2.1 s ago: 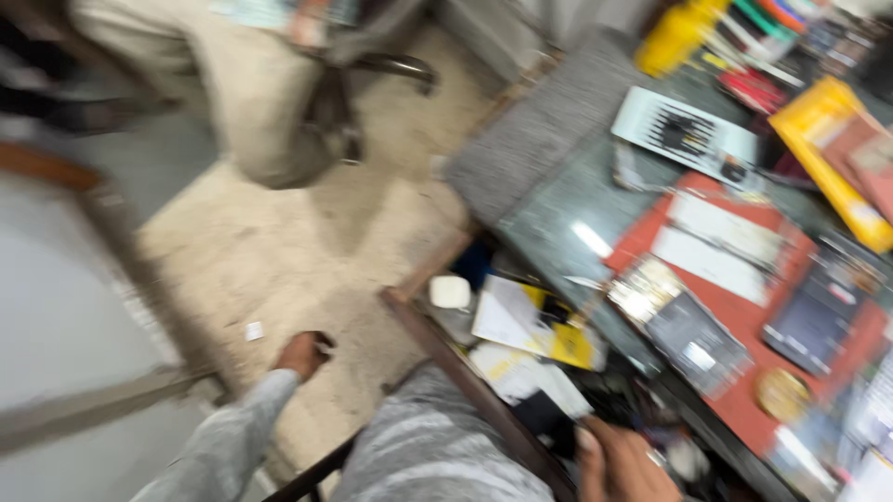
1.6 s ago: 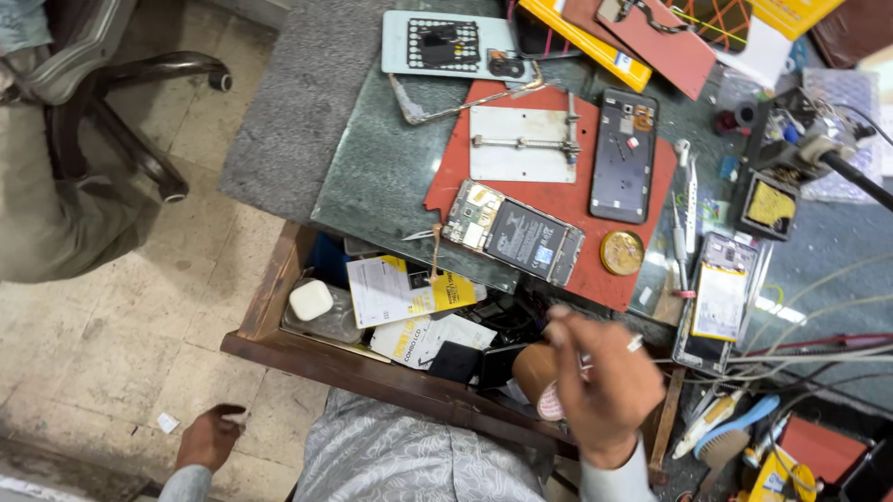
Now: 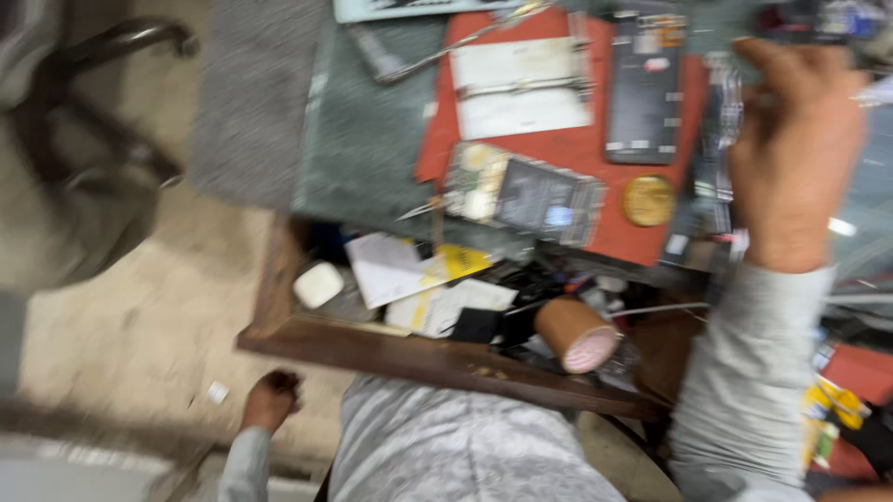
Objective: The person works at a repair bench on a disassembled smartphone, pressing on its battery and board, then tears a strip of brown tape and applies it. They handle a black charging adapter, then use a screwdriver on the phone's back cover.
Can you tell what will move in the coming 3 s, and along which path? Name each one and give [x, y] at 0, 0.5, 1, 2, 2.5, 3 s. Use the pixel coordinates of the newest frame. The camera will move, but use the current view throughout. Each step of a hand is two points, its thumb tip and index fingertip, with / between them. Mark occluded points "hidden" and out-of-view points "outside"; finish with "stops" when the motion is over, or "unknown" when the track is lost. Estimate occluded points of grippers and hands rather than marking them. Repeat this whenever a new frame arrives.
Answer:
white earbud case: [318, 284] hidden hidden [484, 320] [432, 328] [413, 305]
left hand: [314, 360]/[320, 354] [314, 326]/[324, 276] [323, 306]/[324, 287] [475, 342]/[469, 297] [431, 352]/[419, 281] [404, 353]/[386, 267]
right hand: [763, 111]/[747, 64] [717, 84]/[709, 70] [697, 225]/[708, 215] [552, 226]/[546, 187] [473, 323]/[464, 301] [472, 273]/[436, 245]

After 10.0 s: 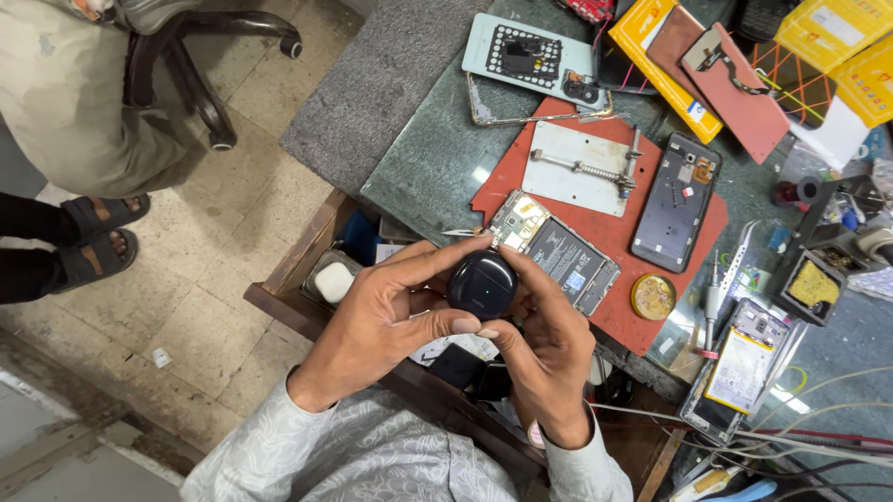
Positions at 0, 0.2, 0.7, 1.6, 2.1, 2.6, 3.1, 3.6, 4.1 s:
black earbud case: [483, 284] [482, 282] [482, 287] [483, 287] [504, 318] [498, 295] [492, 292] [486, 287] [486, 295]
black earbud: hidden hidden hidden hidden [521, 328] [510, 306] [503, 304] [500, 299] [501, 307]
left hand: [477, 325]/[488, 237] [475, 329]/[486, 240] [470, 324]/[483, 249] [474, 313]/[482, 253] [487, 346]/[498, 276] [480, 325]/[474, 258] [462, 315]/[455, 273] [460, 307]/[452, 269] [461, 316]/[463, 282]
right hand: [482, 321]/[513, 252] [484, 316]/[512, 254] [483, 320]/[511, 255] [512, 308]/[514, 259] [543, 297]/[534, 277] [541, 308]/[550, 279] [524, 322]/[544, 307] [507, 312]/[517, 290] [503, 310]/[516, 292]

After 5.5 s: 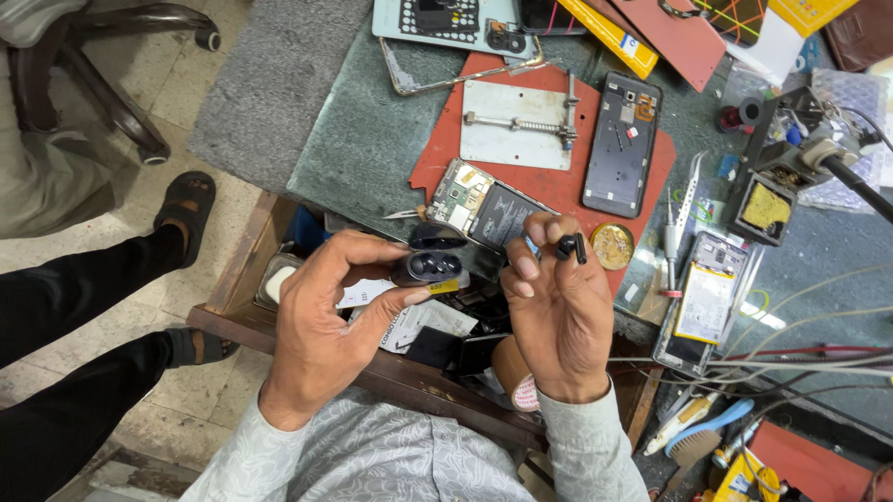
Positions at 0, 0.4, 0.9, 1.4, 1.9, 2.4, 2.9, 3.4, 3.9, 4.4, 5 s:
black earbud case: [431, 261] [440, 271] [440, 277] [444, 272] [447, 265] [444, 262] [440, 262] [440, 264] [446, 268] [448, 261] [436, 273]
black earbud: [571, 247] [480, 280] [472, 292] [457, 283] [446, 279] [467, 273] [509, 264] [541, 265] [473, 280] [460, 269] [446, 257]
left hand: [417, 291]/[399, 255] [411, 291]/[403, 258] [408, 291]/[409, 264] [411, 292]/[408, 259] [422, 297]/[417, 261] [427, 299]/[416, 261] [425, 295]/[410, 264] [426, 299]/[409, 266] [427, 301]/[413, 270] [427, 296]/[407, 255] [433, 312]/[425, 248]
right hand: [573, 257]/[553, 236] [496, 283]/[508, 265] [484, 280]/[494, 280] [465, 285]/[475, 272] [454, 285]/[470, 266] [481, 274]/[492, 266] [520, 262]/[524, 254] [544, 267]/[539, 256] [485, 280]/[495, 272] [480, 277]/[501, 237] [449, 309]/[472, 253]

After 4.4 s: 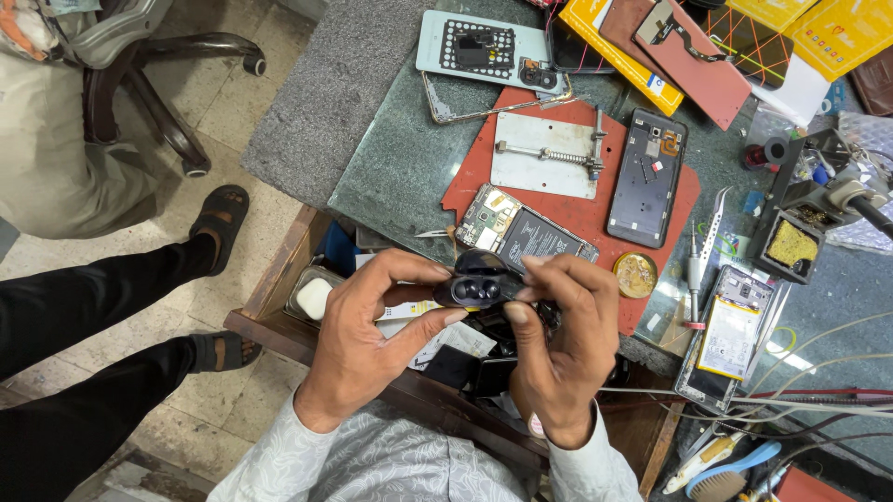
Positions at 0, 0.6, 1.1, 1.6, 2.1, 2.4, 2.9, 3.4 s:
black earbud case: [479, 282] [466, 293] [466, 305] [468, 305] [473, 284] [470, 286] [470, 286] [476, 304]
black earbud: [490, 290] [477, 278] [477, 288] [479, 294] [486, 274] hidden hidden hidden
left hand: [456, 315]/[440, 274] [462, 331]/[457, 268] [461, 346]/[459, 278] [462, 345]/[461, 280] [446, 311]/[442, 231] [447, 307]/[456, 250] [456, 311]/[461, 249] [461, 329]/[478, 275]
right hand: [508, 299]/[532, 261] [476, 329]/[501, 276] [475, 339]/[490, 281] [474, 336]/[492, 283] [482, 320]/[507, 258] [479, 321]/[512, 259] [480, 321]/[508, 263] [501, 312]/[512, 270]

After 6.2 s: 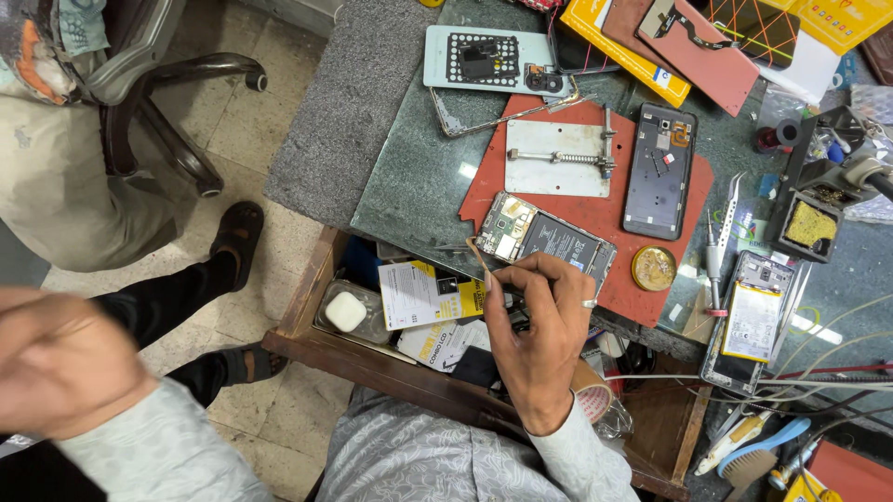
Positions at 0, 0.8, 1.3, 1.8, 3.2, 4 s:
thin brown-tipped swab stick: [480, 259] [502, 258] [557, 276] [547, 282] hidden hidden
small scalpel blade: [449, 247] [458, 257] [471, 216] [484, 175] stops
left hand: outside [436, 281]/[446, 253] [469, 196]/[475, 179] [522, 287]/[542, 242] [517, 323]/[533, 285] [217, 171]/[218, 174]
right hand: [491, 283]/[505, 275] [512, 281]/[528, 277] [559, 300]/[576, 299] [552, 305]/[568, 300] [550, 316]/[560, 301] [613, 351]/[631, 334]

